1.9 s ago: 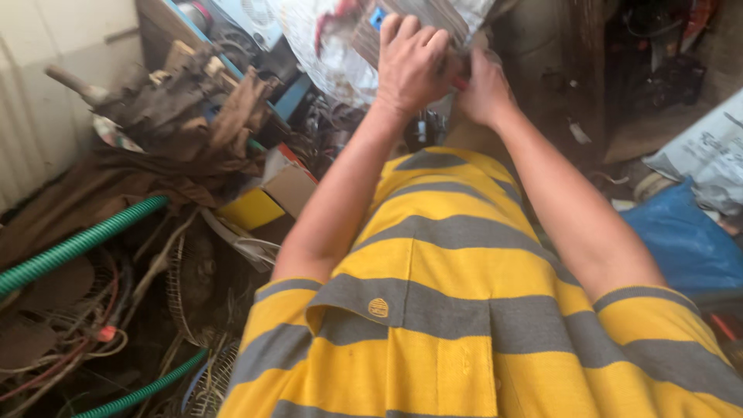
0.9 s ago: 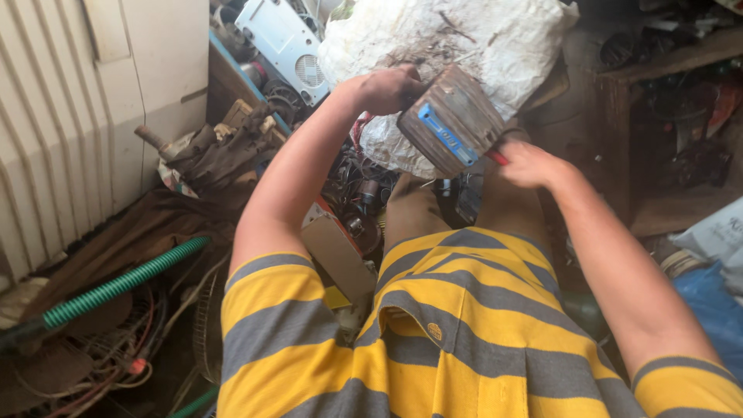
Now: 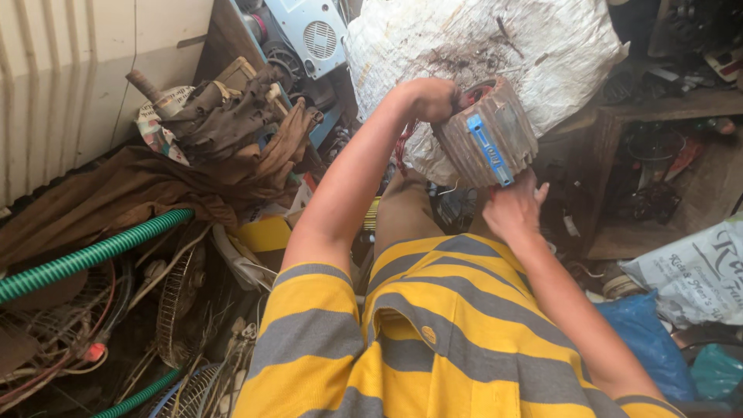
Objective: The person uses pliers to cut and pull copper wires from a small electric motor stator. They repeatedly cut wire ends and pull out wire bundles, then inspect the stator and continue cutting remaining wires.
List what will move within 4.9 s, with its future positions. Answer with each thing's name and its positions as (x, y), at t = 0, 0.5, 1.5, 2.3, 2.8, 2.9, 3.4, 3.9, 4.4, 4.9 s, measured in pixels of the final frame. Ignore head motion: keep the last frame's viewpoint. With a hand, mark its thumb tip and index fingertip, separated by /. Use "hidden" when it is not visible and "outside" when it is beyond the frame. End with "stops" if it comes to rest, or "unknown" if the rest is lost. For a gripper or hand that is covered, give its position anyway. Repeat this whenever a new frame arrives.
red and white handled cutting pliers: (532, 201) (522, 211) hidden hidden (530, 61) stops
bundle of reddish copper wire: (406, 130) (413, 106) (390, 125) (360, 108) (418, 95) (446, 96) (549, 114) (528, 120) (522, 124) (534, 114)
left hand: (442, 117)/(466, 119) (419, 110)/(434, 102) (389, 132)/(393, 122) (356, 109)/(359, 95) (418, 112)/(428, 86) (440, 121)/(454, 94) (512, 159)/(532, 119) (497, 120)/(521, 92) (497, 121)/(510, 116) (499, 123)/(498, 132)
right hand: (494, 205)/(498, 190) (531, 234)/(520, 203) (451, 70)/(459, 60) (474, 64)/(478, 57) (524, 131)/(528, 120) (529, 137)/(534, 123) (541, 119)/(535, 112) (536, 134)/(534, 124) (532, 153)/(540, 148) (514, 169)/(517, 165)

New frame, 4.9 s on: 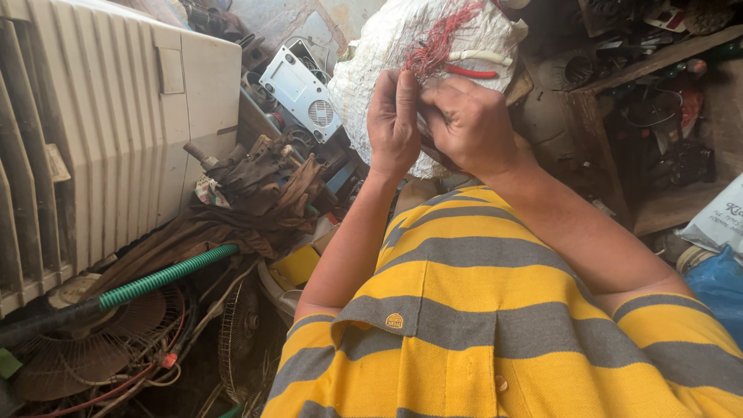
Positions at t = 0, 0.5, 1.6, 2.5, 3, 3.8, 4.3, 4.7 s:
bundle of reddish copper wire: (427, 65) (425, 73) (397, 123) (339, 122) (344, 112) (449, 44) (468, 159) (392, 70)
left hand: (408, 80)/(417, 90) (401, 85)/(412, 100) (368, 122)/(374, 131) (327, 125)/(343, 135) (327, 115)/(345, 126) (412, 52)/(423, 50) (434, 133)/(437, 133) (367, 45)/(383, 54)
right hand: (424, 103)/(423, 98) (426, 119)/(441, 102) (400, 87)/(404, 79) (413, 79)/(414, 63) unknown

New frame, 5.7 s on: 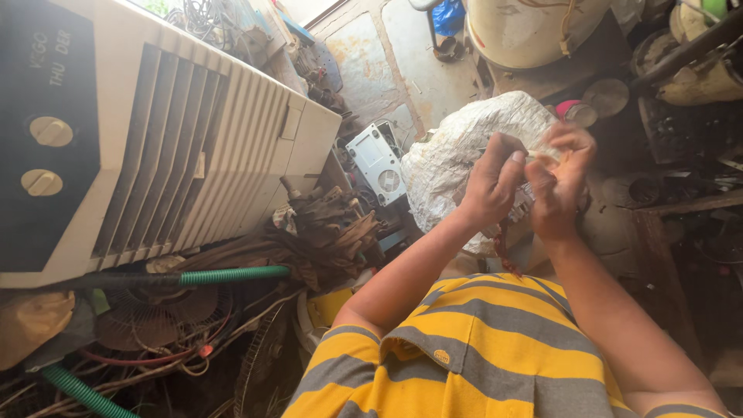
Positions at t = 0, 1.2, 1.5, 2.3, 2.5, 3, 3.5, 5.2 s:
finned motor stator with blue label: (496, 203) (496, 203) (496, 203) (496, 203) (496, 203) (496, 203) (496, 203) (480, 200)
bundle of reddish copper wire: (504, 238) (525, 165) (528, 181) (574, 204) (574, 215) (568, 220) hidden hidden
left hand: (519, 152)/(520, 150) (515, 176)/(517, 153) (520, 192)/(525, 158) (580, 234)/(550, 145) (579, 237)/(553, 156) (581, 240)/(569, 195) (524, 252)/(518, 256) (442, 176)/(470, 179)
right hand: (532, 170)/(539, 150) (607, 154)/(560, 149) (524, 181)/(518, 157) (685, 199)/(589, 182) (664, 182)/(601, 213) (637, 198)/(611, 228) (520, 246)/(532, 227) unknown

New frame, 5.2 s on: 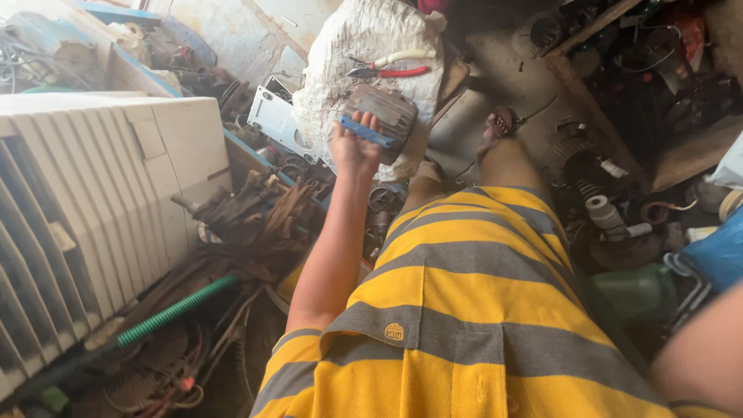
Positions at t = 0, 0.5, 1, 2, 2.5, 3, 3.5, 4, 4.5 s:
finned motor stator with blue label: (378, 122) (376, 127) (376, 121) (355, 122) (327, 179) (328, 141) (351, 140) (368, 131) (366, 139)
left hand: (328, 116)/(359, 104) (358, 143)/(346, 138) (400, 139)/(380, 141) (362, 139)/(354, 137) (328, 185)/(319, 199) (363, 179)/(350, 183) (398, 160)/(396, 166) (427, 148)/(418, 140) (436, 137)/(426, 124)

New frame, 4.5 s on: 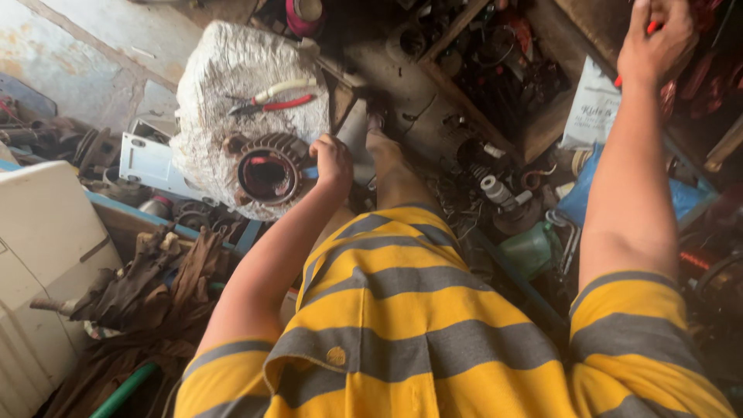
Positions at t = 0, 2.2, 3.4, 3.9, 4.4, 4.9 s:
finned motor stator with blue label: (267, 172) (233, 206) (254, 211) (252, 176) (277, 170) (285, 168)
left hand: (338, 156)/(325, 145) (238, 225)/(231, 212) (265, 227)/(256, 216) (269, 192)/(256, 178) (316, 181)/(286, 166) (279, 223)/(259, 213)
right hand: outside (424, 96)/(426, 93) (266, 139)/(273, 141) (494, 97)/(508, 95) unknown

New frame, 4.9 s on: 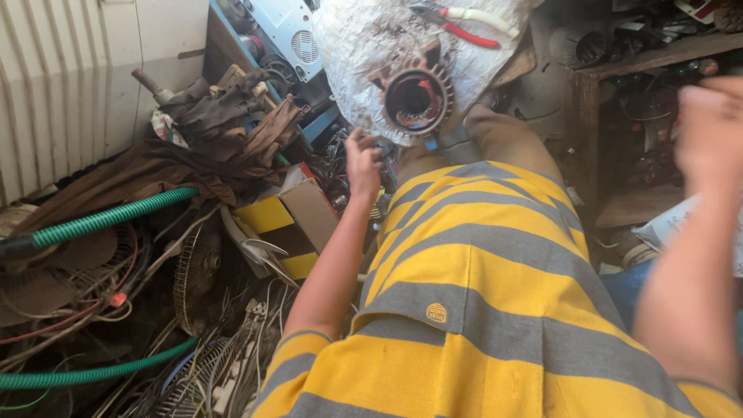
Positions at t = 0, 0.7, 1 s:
left hand: (378, 144)/(360, 122) (421, 96)/(415, 97) (414, 98)/(394, 97)
right hand: (671, 92)/(701, 74) (420, 74)/(416, 63) (429, 87)/(450, 68)

